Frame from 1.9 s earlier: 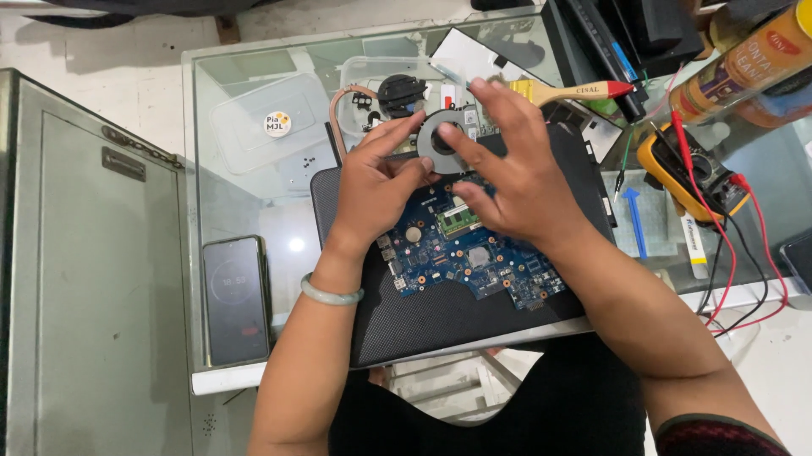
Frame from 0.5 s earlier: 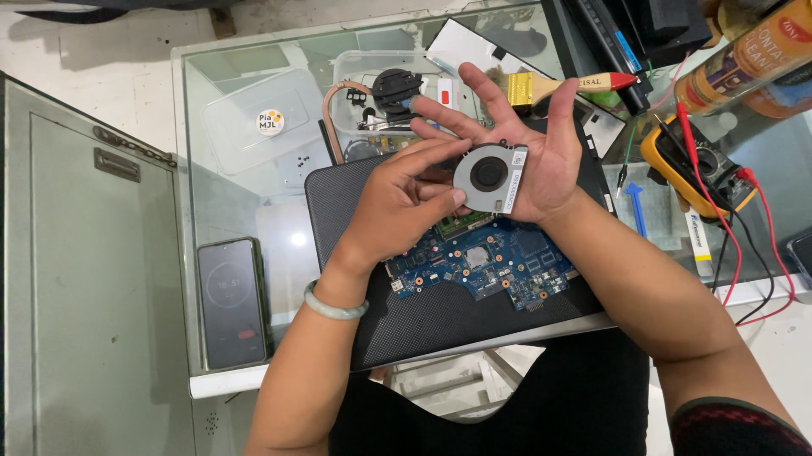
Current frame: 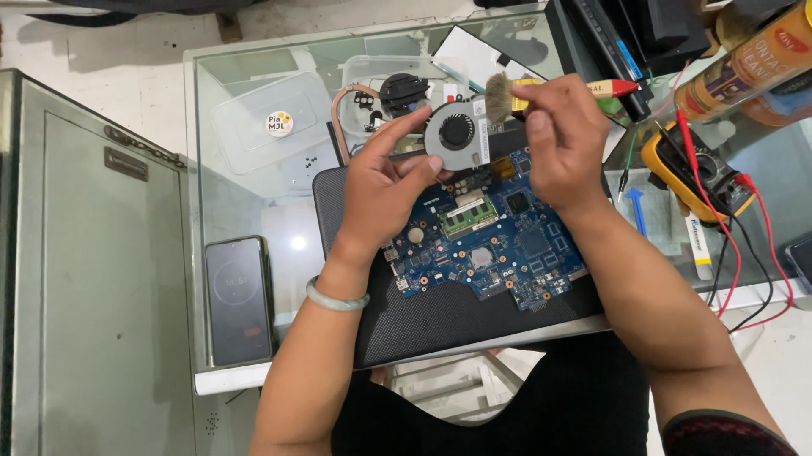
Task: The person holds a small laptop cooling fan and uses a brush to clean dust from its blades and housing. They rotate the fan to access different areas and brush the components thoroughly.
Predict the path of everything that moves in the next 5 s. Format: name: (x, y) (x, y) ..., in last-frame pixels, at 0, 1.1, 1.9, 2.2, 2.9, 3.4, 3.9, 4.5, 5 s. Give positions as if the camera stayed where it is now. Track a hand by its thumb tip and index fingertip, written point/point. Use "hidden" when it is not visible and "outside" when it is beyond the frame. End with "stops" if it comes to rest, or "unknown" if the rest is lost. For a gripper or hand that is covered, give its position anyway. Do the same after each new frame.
small silver laptop cooling fan: (457, 136) (454, 140) (455, 141) (455, 142) (455, 142) (453, 141) (460, 148) (458, 161) (465, 171)
left hand: (437, 160)/(427, 113) (435, 162)/(426, 111) (437, 162)/(430, 115) (437, 162)/(430, 116) (434, 165)/(429, 113) (431, 163)/(426, 112) (444, 162)/(441, 150) (429, 160)/(431, 176) (438, 165)/(443, 189)
right hand: (538, 111)/(515, 89) (499, 187)/(482, 157) (483, 170)/(459, 131) (474, 179)/(449, 135) (469, 176)/(448, 131) (494, 164)/(475, 143) (476, 153)/(488, 151) (491, 162)/(484, 181) (494, 169)/(467, 178)

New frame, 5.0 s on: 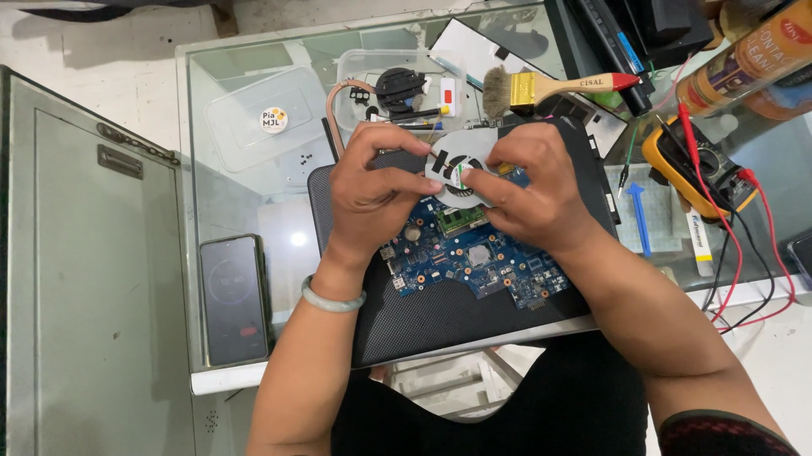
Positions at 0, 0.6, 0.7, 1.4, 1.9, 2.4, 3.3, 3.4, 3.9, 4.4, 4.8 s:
small silver laptop cooling fan: (461, 167) (479, 177) (488, 164) (484, 169) (473, 172) (441, 143) (437, 140) (442, 145) (442, 146) (444, 149) (451, 153)
left hand: (432, 161)/(438, 187) (451, 179)/(441, 159) (446, 167)/(444, 156) (450, 187)/(441, 124) (443, 172)/(442, 124) (422, 147)/(420, 120) (419, 148)/(416, 123) (424, 151)/(419, 126) (424, 151)/(419, 127) (423, 155)/(420, 130) (428, 160)/(426, 135)
right hand: (491, 165)/(463, 175) (473, 174)/(482, 168) (480, 167)/(493, 157) (485, 152)/(482, 120) (465, 171)/(471, 130) (458, 160)/(445, 133) (470, 179)/(451, 156) (455, 181)/(443, 135) (453, 186)/(442, 137) (445, 191)/(441, 136) (566, 91)/(504, 93)

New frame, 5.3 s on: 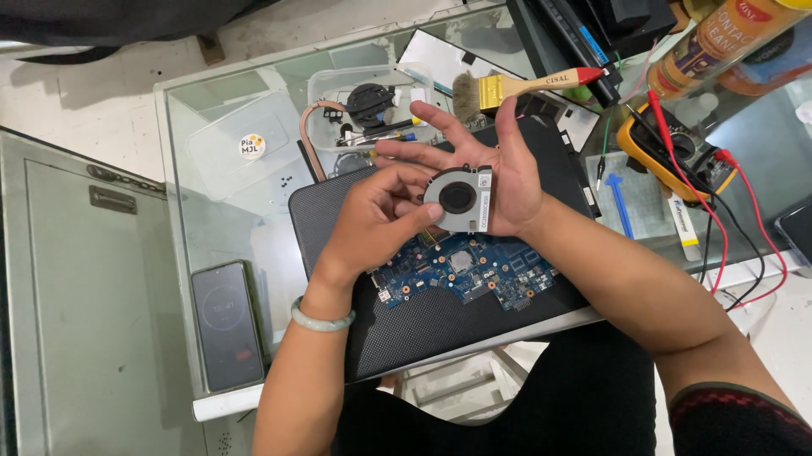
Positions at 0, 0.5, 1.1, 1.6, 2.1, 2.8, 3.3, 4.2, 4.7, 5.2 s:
small silver laptop cooling fan: (459, 199) (459, 202) (461, 202) (432, 168) (430, 167) (452, 191) (445, 182) (456, 201) stops
left hand: (437, 209)/(434, 192) (439, 210)/(435, 193) (440, 211)/(434, 194) (418, 182)/(411, 159) (413, 180)/(406, 157) (432, 201)/(421, 193) (427, 193)/(417, 179) (433, 210)/(428, 190) stops
right hand: (509, 101)/(412, 108) (521, 104)/(411, 107) (522, 106)/(411, 108) (429, 157)/(439, 139) (466, 158)/(432, 137) (507, 111)/(406, 121) (431, 182)/(428, 116) (537, 92)/(441, 89) (530, 102)/(427, 99) (528, 104)/(427, 99)

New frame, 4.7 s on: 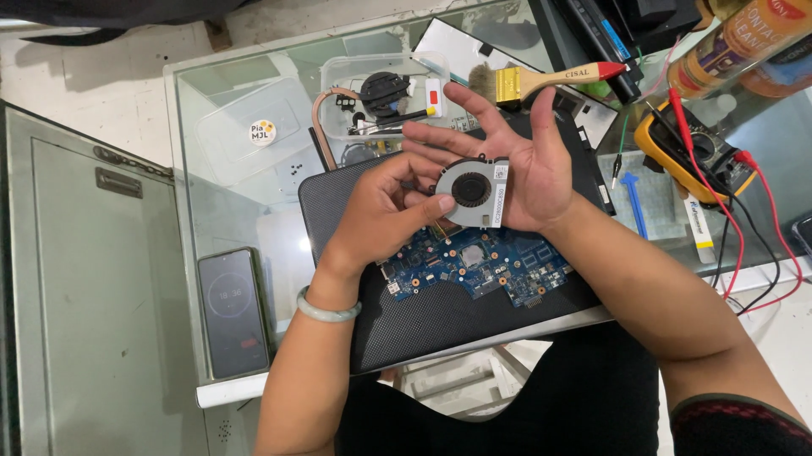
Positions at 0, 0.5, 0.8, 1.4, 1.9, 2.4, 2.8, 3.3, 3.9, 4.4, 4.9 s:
small silver laptop cooling fan: (473, 193) (473, 193) (472, 192) (420, 170) (444, 160) (312, 97) (296, 120) (428, 181) (445, 167) (409, 138) (414, 142)
blue laptop motherboard: (477, 251) (477, 251) (477, 251) (477, 251) (477, 251) (477, 251) (477, 251) (477, 251) (477, 251) (477, 251) (470, 227)
left hand: (451, 200)/(439, 186) (450, 200)/(440, 186) (450, 201)/(439, 187) (404, 183)/(399, 156) (382, 152)/(399, 141) (292, 119)/(285, 105) (272, 122)/(275, 111) (429, 190)/(420, 158) (422, 173)/(419, 154) (375, 156)/(384, 137) (380, 153)/(386, 151)
right hand: (553, 94)/(446, 89) (551, 96)/(446, 89) (552, 97)/(445, 90) (441, 184)/(441, 167) (468, 152)/(462, 157) (547, 75)/(575, 28) (578, 51)/(577, 34) (444, 199)/(445, 196) (461, 182)/(458, 144) (529, 132)/(528, 127) (525, 160)/(535, 153)

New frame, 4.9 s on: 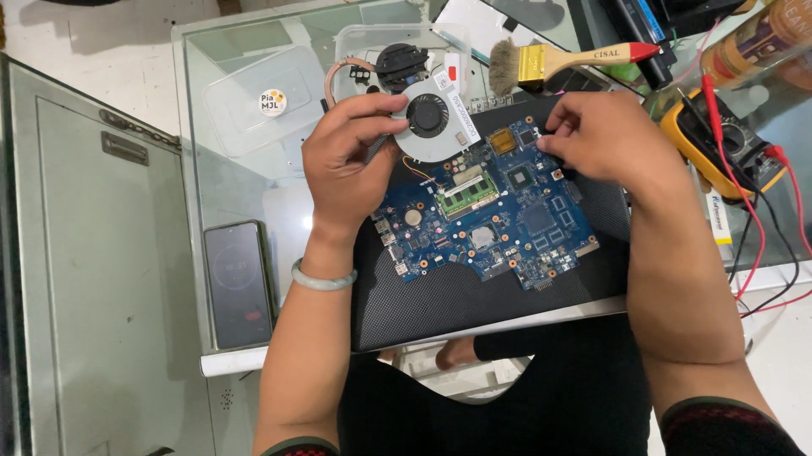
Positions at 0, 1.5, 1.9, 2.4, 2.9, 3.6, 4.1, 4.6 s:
small silver laptop cooling fan: (433, 119) (465, 201) (463, 127) (432, 112) (417, 100) (412, 97) (409, 99) (431, 120)
wooden paintbrush with red tip: (566, 60) (566, 60) (566, 60) (564, 56) (538, 52) (491, 113) (480, 101) (518, 140)
blue laptop motherboard: (486, 212) (476, 173) stops
left hand: (396, 129)/(403, 126) (437, 238)/(431, 203) (402, 116)/(433, 104) (402, 117)/(400, 86) (399, 117)/(386, 81) (393, 116)/(381, 81) (401, 116)/(388, 78) (419, 128)/(408, 97)
right hand: (544, 145)/(554, 138) (490, 228)/(495, 218) (493, 122)/(484, 112) (604, 68)/(609, 17) (554, 75)/(592, 50) (515, 130)/(527, 109) (509, 122)/(511, 112) (491, 124)/(487, 108)

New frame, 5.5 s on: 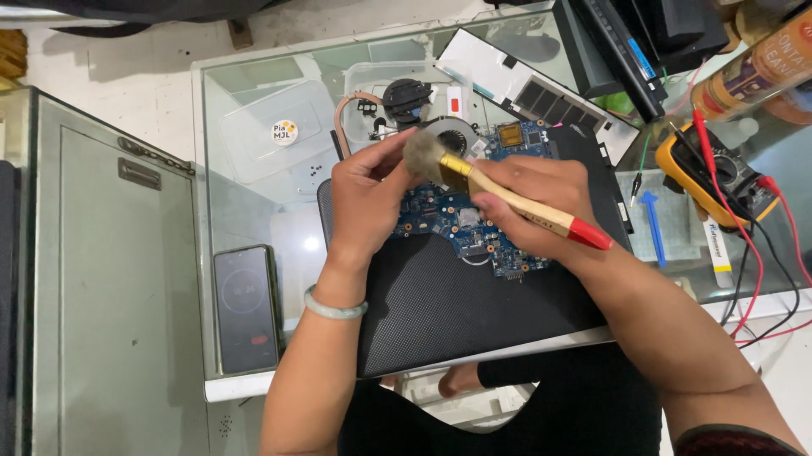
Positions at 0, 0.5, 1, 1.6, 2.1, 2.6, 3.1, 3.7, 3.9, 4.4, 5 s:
small silver laptop cooling fan: (449, 142) (445, 149) (447, 152) (441, 139) (438, 130) (490, 139) (495, 147) (484, 182) (471, 160) (451, 141) (446, 132)
wooden paintbrush with red tip: (501, 191) (531, 172) (533, 167) (525, 160) (532, 153) (571, 118) (570, 116) (538, 141) (606, 132) (519, 164) (521, 197)
left hand: (431, 152)/(419, 128) (426, 157)/(415, 131) (426, 158)/(417, 133) (418, 155)/(408, 123) (415, 152)/(403, 123) (432, 163)/(434, 129) (444, 166)/(444, 143) (458, 191)/(458, 155) (443, 172)/(438, 147) (432, 165)/(426, 139) (427, 160)/(420, 136)
right hand: (476, 188)/(466, 172) (501, 157)/(509, 142) (507, 175)/(526, 126) (501, 164)/(503, 122) (504, 158)/(514, 113) (507, 138)/(534, 106) (519, 123)/(533, 101) (483, 162)/(494, 130) (620, 163)/(606, 77) (501, 185)/(490, 125) (505, 196)/(484, 165)

